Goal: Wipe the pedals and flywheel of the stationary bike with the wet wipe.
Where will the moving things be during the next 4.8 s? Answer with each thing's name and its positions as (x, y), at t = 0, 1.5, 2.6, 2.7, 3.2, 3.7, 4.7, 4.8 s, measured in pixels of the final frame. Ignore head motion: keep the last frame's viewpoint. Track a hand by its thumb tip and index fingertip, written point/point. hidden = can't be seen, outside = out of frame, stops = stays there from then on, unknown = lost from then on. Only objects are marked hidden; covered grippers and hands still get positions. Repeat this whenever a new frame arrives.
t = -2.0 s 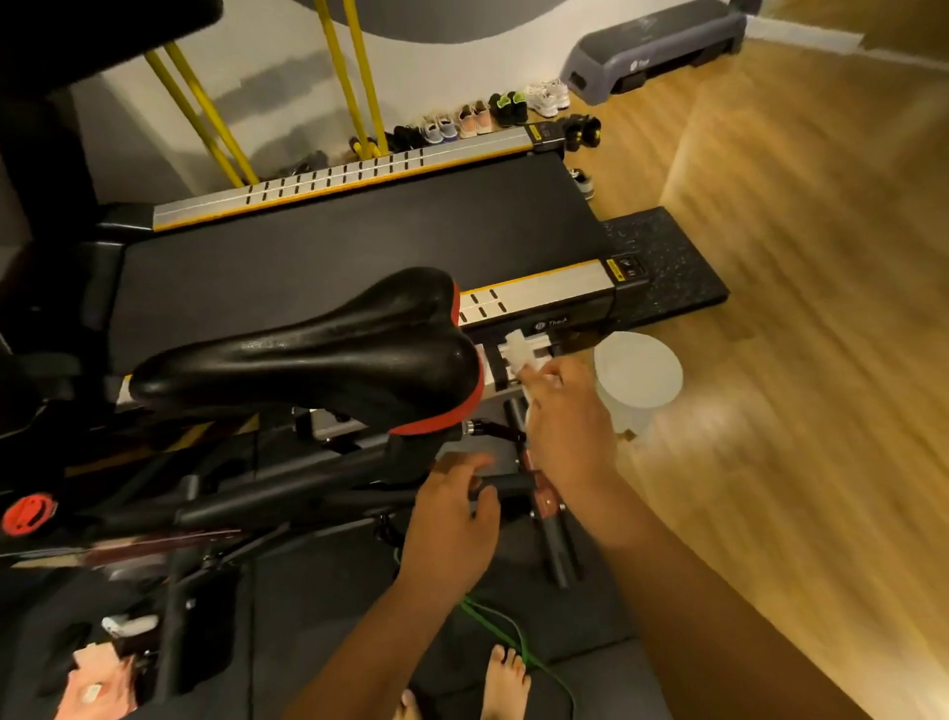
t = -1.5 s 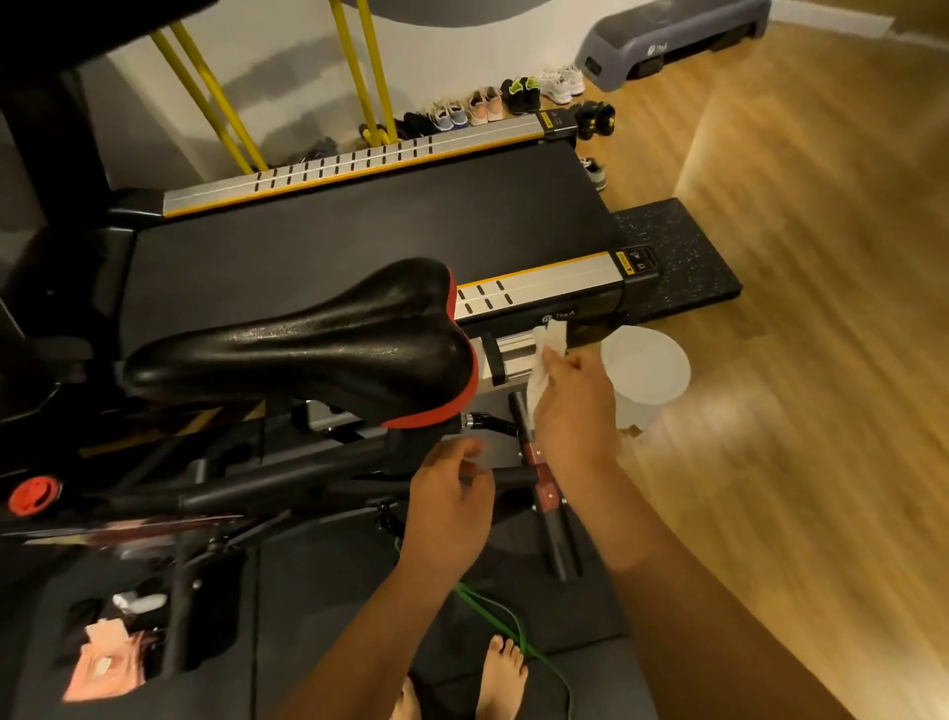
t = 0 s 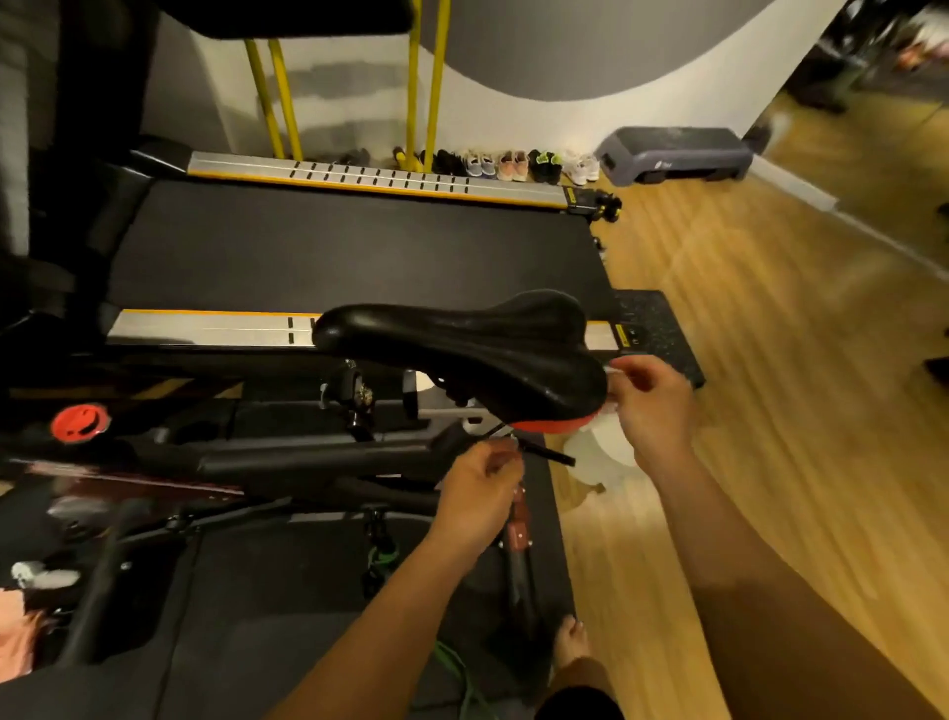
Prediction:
white wet wipe: (608, 380) (568, 384) (564, 372) (541, 372) (498, 381) (579, 359) (650, 573) (644, 597)
left hand: (518, 462)/(523, 442) (592, 390)/(587, 403) (602, 362)/(568, 362) (596, 365)/(565, 359) (592, 355)/(567, 352) (593, 355)/(586, 347) (632, 616)/(623, 603) (628, 629)/(611, 619)
right hand: (609, 377)/(605, 366) (551, 362)/(549, 363) (569, 368)/(567, 379) (543, 369)/(550, 379) (503, 379)/(494, 383) (573, 371)/(575, 369) (660, 550)/(640, 547) (650, 557)/(645, 566)

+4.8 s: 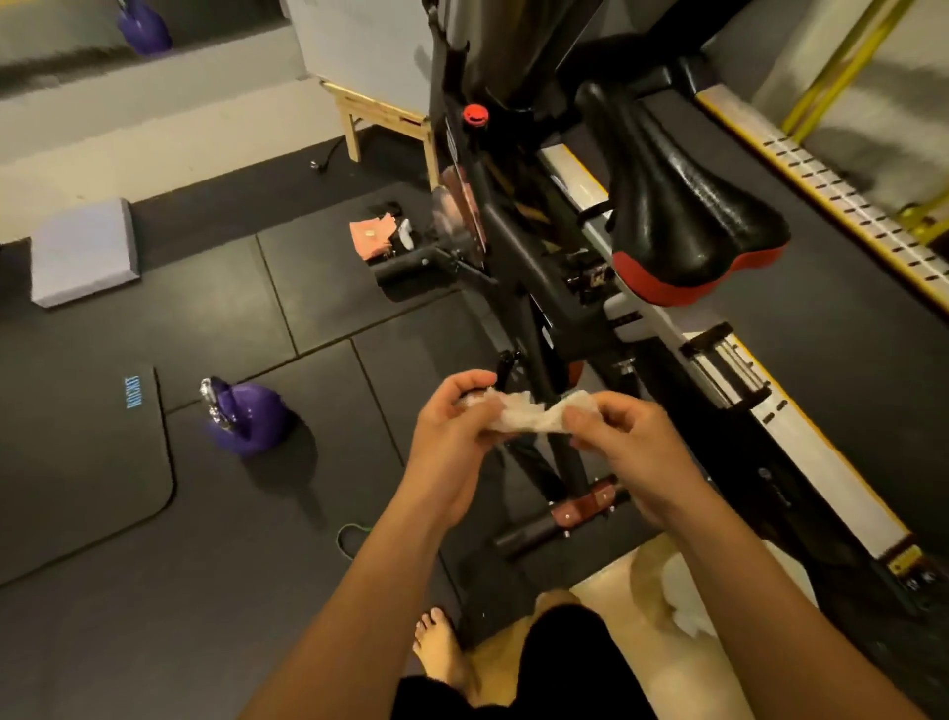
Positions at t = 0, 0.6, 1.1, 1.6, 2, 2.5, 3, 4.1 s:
white wet wipe: (531, 413) (552, 318) (548, 291) (507, 333) (591, 326) (618, 335) (595, 328) (609, 364)
left hand: (500, 403)/(500, 381) (539, 304)/(543, 309) (550, 256)/(541, 286) (530, 307)/(531, 314) (584, 269)/(594, 272) (625, 288)/(627, 304) (598, 333)/(614, 309) (625, 373)/(612, 291)
right hand: (567, 409)/(558, 410) (571, 297)/(570, 298) (573, 295)/(562, 305) (528, 310)/(541, 328) (629, 352)/(631, 363) (637, 340)/(661, 357) (629, 369)/(654, 370) (623, 396)/(624, 399)

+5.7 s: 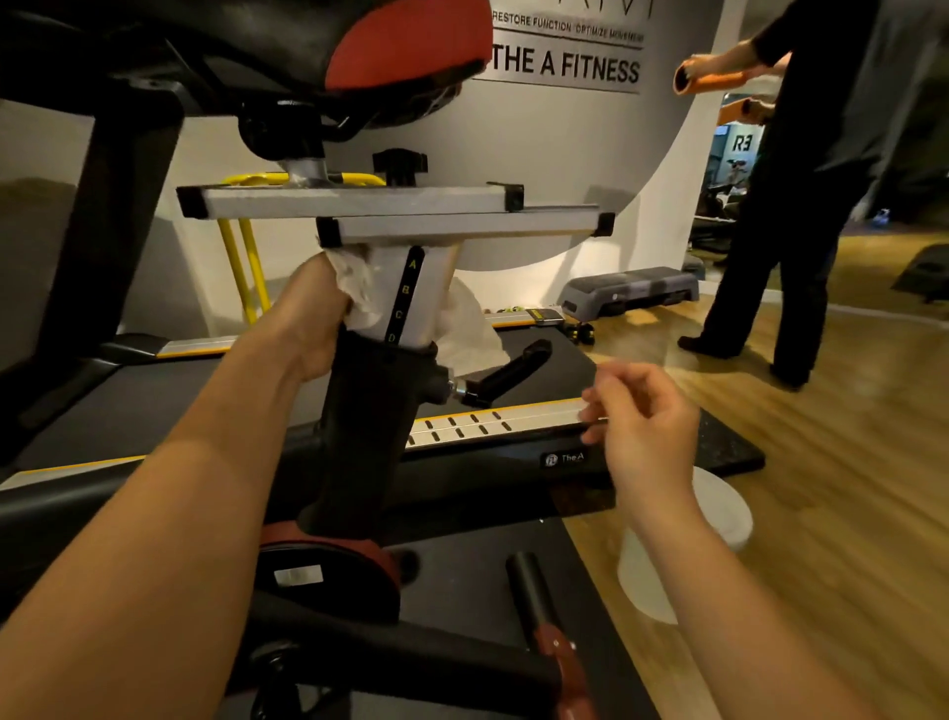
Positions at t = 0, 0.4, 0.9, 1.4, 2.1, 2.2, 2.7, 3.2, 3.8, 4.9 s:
white wet wipe: (371, 294) (344, 333) (457, 324) (474, 339) (528, 367) (516, 394) (424, 448) (293, 527) (370, 397) (358, 536)
left hand: (399, 247)/(421, 285) (349, 309)/(370, 314) (334, 286)/(357, 294) (330, 324)/(356, 316) (348, 391)/(330, 348) (347, 393)/(329, 349) (265, 477)/(297, 437) (269, 587)/(306, 550) (322, 387)/(322, 410) (320, 545)/(325, 553)
right hand: (599, 372)/(590, 368) (483, 294)/(451, 315) (490, 253)/(451, 277) (450, 311)/(451, 308) (480, 385)/(492, 356) (459, 402)/(473, 395) (369, 440)/(360, 452) (331, 473)/(286, 438) (428, 396)/(447, 405) (390, 475)/(357, 484)

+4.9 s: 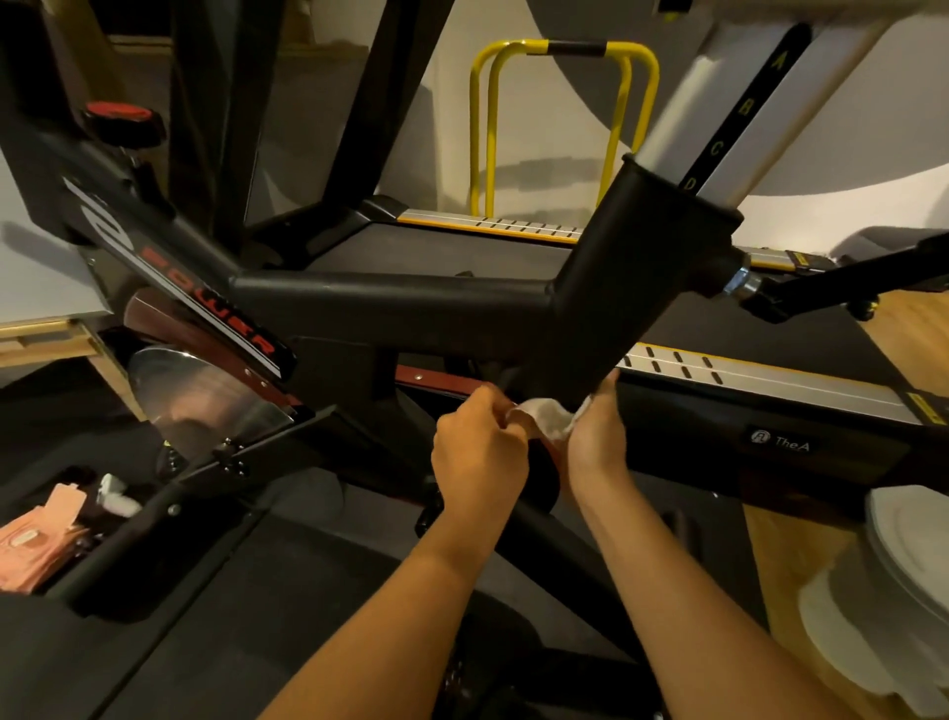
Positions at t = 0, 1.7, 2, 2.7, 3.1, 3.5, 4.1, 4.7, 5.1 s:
white wet wipe: (550, 416) (523, 418) (638, 363) (580, 365) (584, 363) outside outside outside (935, 15)
left hand: (513, 409)/(517, 417) (482, 409)/(485, 431) (485, 367)/(487, 361) (582, 300)/(579, 299) (602, 314)/(594, 303) outside outside outside outside/(931, 28)
right hand: (603, 367)/(562, 365) (553, 412)/(559, 396) (593, 341)/(584, 339) (652, 310)/(602, 305) (612, 346)/(579, 349) unknown

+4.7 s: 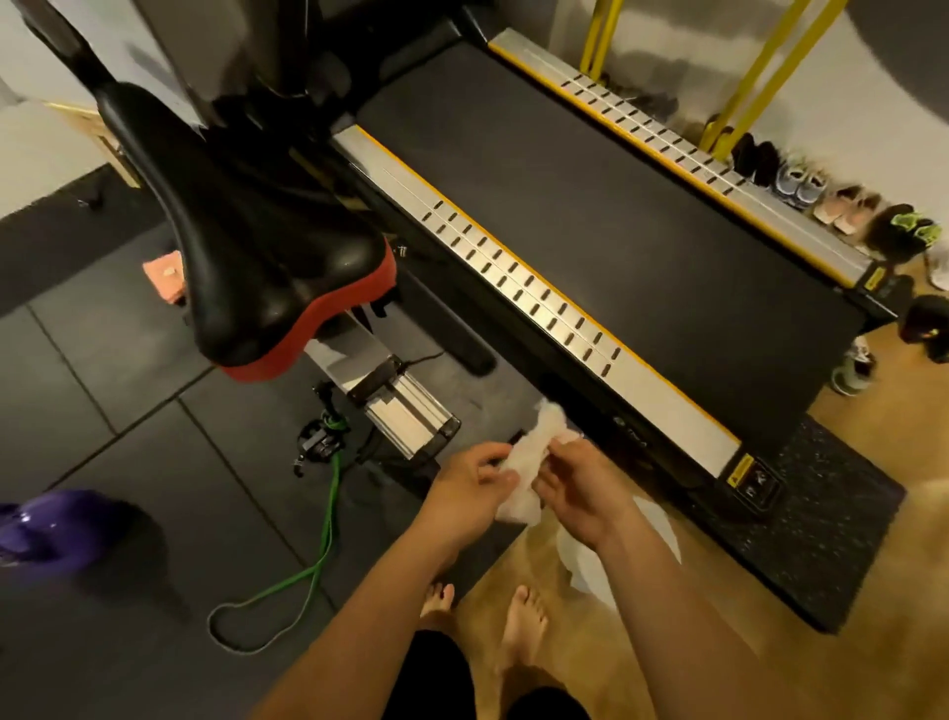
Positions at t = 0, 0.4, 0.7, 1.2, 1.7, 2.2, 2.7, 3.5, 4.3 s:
white wet wipe: (532, 460) (556, 310) (554, 287) (451, 182) (410, 184) (256, 197) (264, 249) (238, 196) (246, 206)
left hand: (514, 473)/(521, 455) (571, 316)/(564, 312) (543, 270)/(553, 276) (434, 193)/(427, 190) (388, 183)/(346, 161) (283, 211)/(222, 193) (265, 258)/(244, 266) (236, 248)/(242, 249) (272, 236)/(264, 246)
right hand: (546, 445)/(535, 435) (560, 323)/(560, 335) (543, 274)/(560, 288) (445, 162)/(438, 166) (383, 145)/(384, 152) (238, 166)/(239, 172) (260, 251)/(260, 255) (233, 209)/(228, 200) (271, 198)/(249, 198)

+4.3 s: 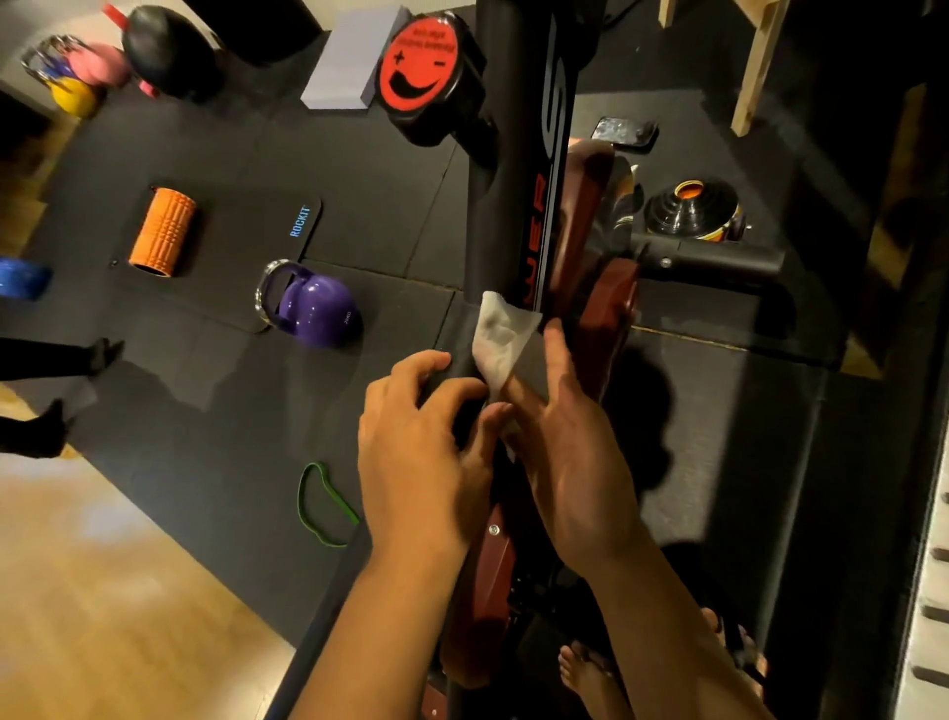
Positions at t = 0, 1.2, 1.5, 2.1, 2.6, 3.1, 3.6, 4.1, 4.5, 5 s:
white wet wipe: (501, 338) hidden hidden hidden (578, 160) (575, 287) (676, 243) (554, 342) (485, 456) (416, 635)
left hand: (505, 406)/(488, 397) (432, 285)/(469, 292) (457, 316)/(478, 299) (499, 270)/(476, 301) (507, 259)/(481, 297) (502, 261)/(474, 293) (501, 263)/(479, 304) (445, 267)/(497, 293) (421, 284)/(473, 295) (417, 409)/(435, 428)

